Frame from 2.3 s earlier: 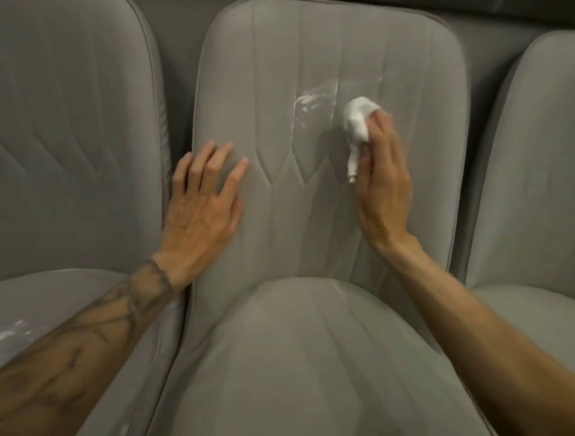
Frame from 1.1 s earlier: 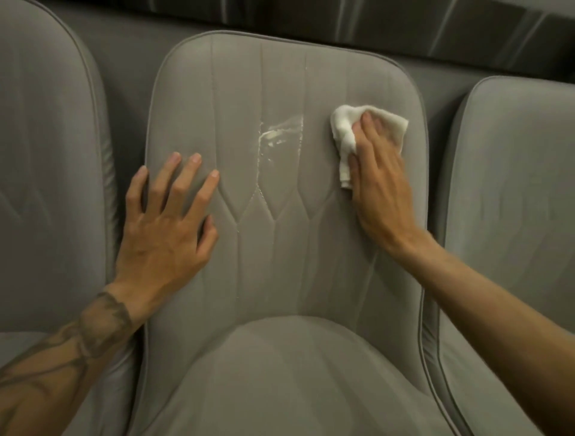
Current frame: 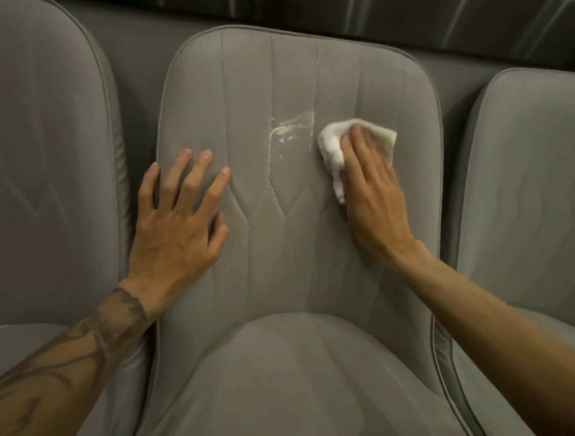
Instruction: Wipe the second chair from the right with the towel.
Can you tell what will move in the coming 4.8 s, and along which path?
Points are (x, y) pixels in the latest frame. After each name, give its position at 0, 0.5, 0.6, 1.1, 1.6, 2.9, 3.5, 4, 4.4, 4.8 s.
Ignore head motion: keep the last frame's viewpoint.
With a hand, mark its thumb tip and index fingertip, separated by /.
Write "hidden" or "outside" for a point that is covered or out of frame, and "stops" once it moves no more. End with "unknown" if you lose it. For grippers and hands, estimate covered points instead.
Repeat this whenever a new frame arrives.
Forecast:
white towel: (349, 148) (318, 233) (309, 248) (321, 181) (302, 149) (254, 163) (326, 58) (296, 127) (296, 118) (275, 119)
left hand: (214, 212)/(216, 166) (214, 212)/(216, 166) (215, 212)/(217, 167) (215, 213)/(218, 166) (214, 212)/(216, 166) (210, 211)/(209, 167) (211, 210)/(211, 168) (212, 211)/(210, 169) (211, 212)/(210, 169) (205, 209)/(200, 166)
right hand: (347, 179)/(352, 141) (323, 255)/(318, 224) (314, 269)/(309, 239) (311, 201)/(325, 168) (299, 169)/(305, 136) (254, 170)/(261, 162) (331, 59)/(342, 61) (302, 130)/(311, 130) (302, 119)/(308, 122) (280, 123)/(289, 126)

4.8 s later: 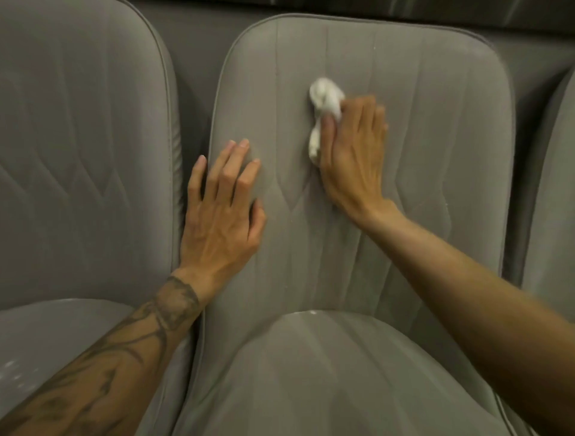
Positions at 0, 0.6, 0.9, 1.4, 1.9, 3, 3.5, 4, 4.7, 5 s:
white towel: (325, 110) (265, 93) (259, 122) (270, 197) (262, 260) (339, 311) (316, 316) (292, 314) outside (199, 397)
left hand: (251, 200)/(249, 157) (237, 206)/(223, 157) (236, 208)/(221, 154) (236, 206)/(219, 157) (231, 204)/(220, 160) (233, 206)/(220, 159) (232, 273)/(223, 226) (205, 390)/(220, 329) (180, 389)/(207, 351) (165, 384)/(190, 360)
right hand: (331, 113)/(339, 117) (271, 100)/(279, 103) (264, 125)/(272, 124) (271, 200)/(277, 193) (262, 260)/(266, 248) (346, 322)/(347, 314) (324, 314)/(324, 312) (303, 310)/(300, 305) outside (204, 397)/(208, 393)

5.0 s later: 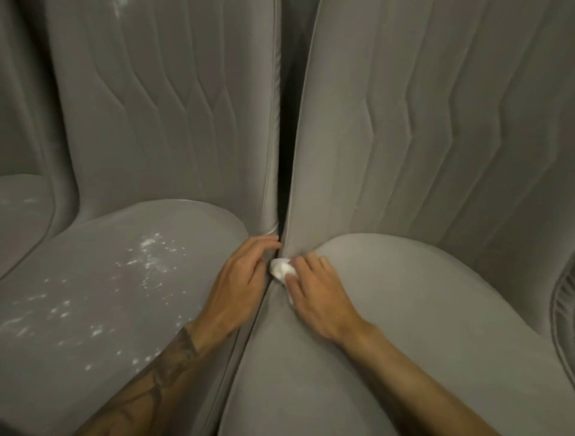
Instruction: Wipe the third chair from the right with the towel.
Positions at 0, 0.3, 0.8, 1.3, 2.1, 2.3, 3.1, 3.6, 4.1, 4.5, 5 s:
white towel: (284, 272) (249, 301) (204, 289) (151, 313) (176, 335) (64, 350) (152, 284) (131, 264) (145, 249) (170, 232) (140, 227)
left hand: (263, 257)/(278, 246) (231, 261)/(249, 249) (105, 268)/(122, 259) (56, 271)/(70, 275) (70, 255)/(82, 257) (69, 254)/(80, 257) (37, 254)/(65, 244) (45, 253)/(67, 242) stops
right hand: (289, 273)/(290, 273) (247, 295)/(248, 302) (204, 281)/(214, 287) (150, 311)/(159, 325) (175, 330)/(190, 339) (67, 352)/(65, 367) (153, 283)/(158, 296) (130, 262)/(142, 272) (144, 248)/(155, 259) (167, 231)/(180, 240) (140, 224)/(153, 233)

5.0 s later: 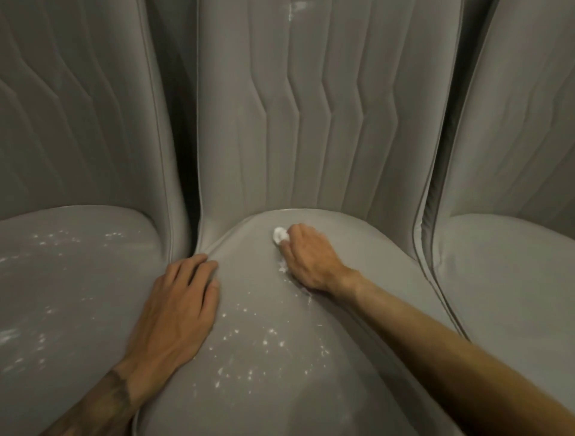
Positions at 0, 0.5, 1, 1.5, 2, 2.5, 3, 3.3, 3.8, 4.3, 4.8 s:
white towel: (282, 241) (265, 244) (262, 265) (287, 268) (331, 260) (315, 291) (340, 316) (329, 348) (351, 390) (329, 387) (250, 424)
left hand: (213, 283)/(214, 269) (209, 282)/(212, 269) (208, 284)/(211, 270) (206, 286)/(210, 271) (205, 285)/(209, 271) (206, 285)/(211, 271) (204, 287)/(207, 272) (196, 300)/(199, 285) (180, 330)/(184, 311) stops
right hand: (286, 236)/(295, 245) (266, 236)/(276, 244) (262, 256)/(276, 264) (288, 257)/(297, 266) (332, 252)/(340, 260) (317, 280)/(326, 288) (343, 308)/(350, 318) (336, 342)/(338, 346) (357, 387)/(360, 393) (340, 389)/(340, 392) (260, 430)/(264, 428)

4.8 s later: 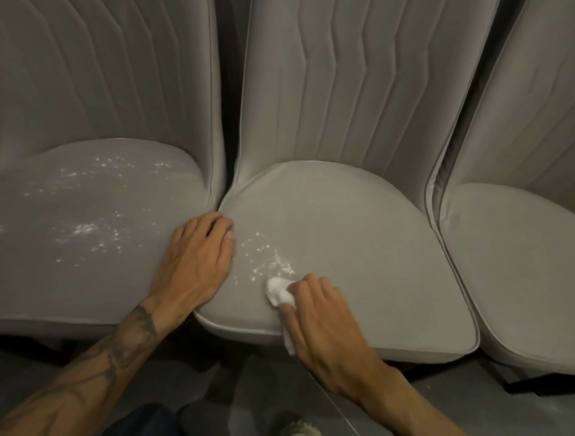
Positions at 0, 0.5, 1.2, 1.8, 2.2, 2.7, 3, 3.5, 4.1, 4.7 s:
white towel: (283, 300) (277, 267) (255, 242) (235, 257) (223, 243) (211, 244) (204, 269) (215, 313) (204, 318) (238, 311)
left hand: (225, 236)/(228, 226) (224, 236)/(228, 227) (216, 227)/(218, 217) (200, 229)/(212, 217) (198, 228)/(206, 211) (195, 231)/(203, 208) (196, 232)/(203, 211) (188, 227)/(203, 210) (193, 227)/(204, 214) (195, 226)/(205, 216)
right hand: (292, 302)/(292, 307) (283, 261)/(291, 267) (257, 237)/(265, 243) (238, 249)/(249, 254) (224, 234)/(234, 236) (209, 239)/(221, 240) (202, 257)/(211, 256) (217, 303)/(227, 302) (210, 310)/(221, 308) (245, 309)/(252, 307)

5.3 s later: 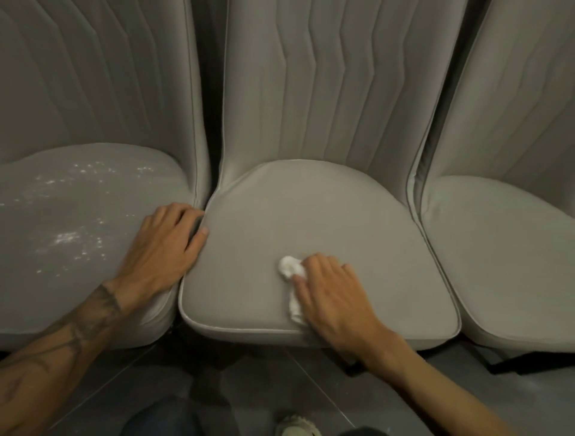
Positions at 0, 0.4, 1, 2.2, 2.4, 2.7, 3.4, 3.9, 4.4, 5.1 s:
white towel: (294, 280) (344, 207) (319, 157) (282, 158) (268, 167) (240, 183) (209, 216) (225, 195) (289, 172) (332, 46)
left hand: (204, 231)/(198, 223) (225, 210)/(220, 205) (230, 208)/(226, 202) (230, 202)/(225, 202) (229, 202)/(224, 203) (230, 208)/(225, 204) (194, 208)/(196, 196) (201, 195)/(199, 199) (212, 202)/(206, 198) (256, 85)/(256, 52)
right hand: (302, 276)/(307, 281) (348, 209)/(352, 211) (321, 161)/(320, 159) (285, 159)/(284, 161) (273, 164)/(273, 168) (245, 178)/(247, 184) (208, 211)/(209, 217) (230, 189)/(227, 189) (293, 170)/(293, 169) (340, 48)/(335, 45)

